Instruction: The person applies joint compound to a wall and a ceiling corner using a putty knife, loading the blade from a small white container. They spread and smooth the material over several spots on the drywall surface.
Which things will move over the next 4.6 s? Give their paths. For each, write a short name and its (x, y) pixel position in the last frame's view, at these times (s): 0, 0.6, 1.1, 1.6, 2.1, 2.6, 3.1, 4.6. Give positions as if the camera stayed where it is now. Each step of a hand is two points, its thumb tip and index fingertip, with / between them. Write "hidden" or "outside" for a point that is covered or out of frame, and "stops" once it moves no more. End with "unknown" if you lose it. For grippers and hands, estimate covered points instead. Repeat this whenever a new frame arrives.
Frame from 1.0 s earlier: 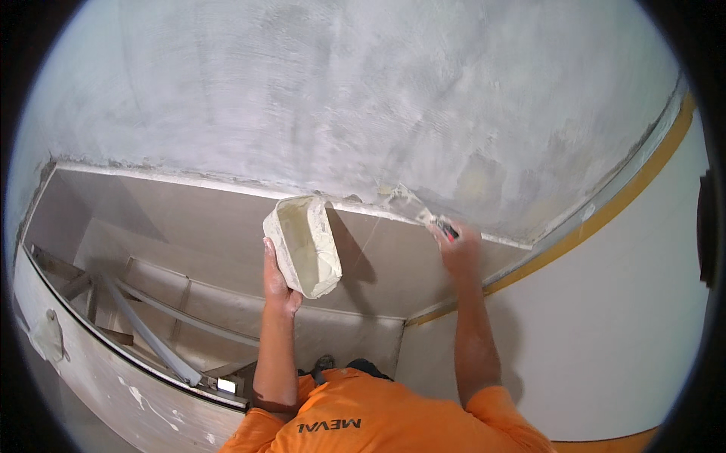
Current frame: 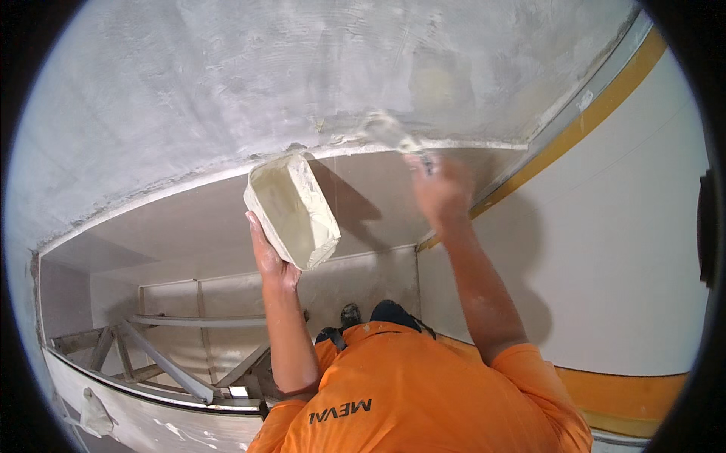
small white plastic container: (292, 212) (274, 212) (278, 212) (274, 222) (272, 222) (274, 223) (286, 225) (306, 225)
putty knife with dark handle: (404, 142) (392, 149) (404, 151) (393, 162) (386, 141) (325, 148) (415, 152) (356, 211)
left hand: (247, 215)/(273, 196) (231, 220)/(252, 201) (235, 220)/(255, 198) (232, 237)/(250, 211) (232, 237)/(250, 211) (236, 236)/(256, 209) (246, 240)/(266, 215) (269, 253)/(291, 220)
right hand: (412, 160)/(428, 164) (404, 169)/(417, 171) (422, 165)/(434, 165) (403, 186)/(406, 185) (381, 150)/(398, 157) (336, 161)/(350, 165) (414, 170)/(421, 177) (390, 207)/(375, 183)

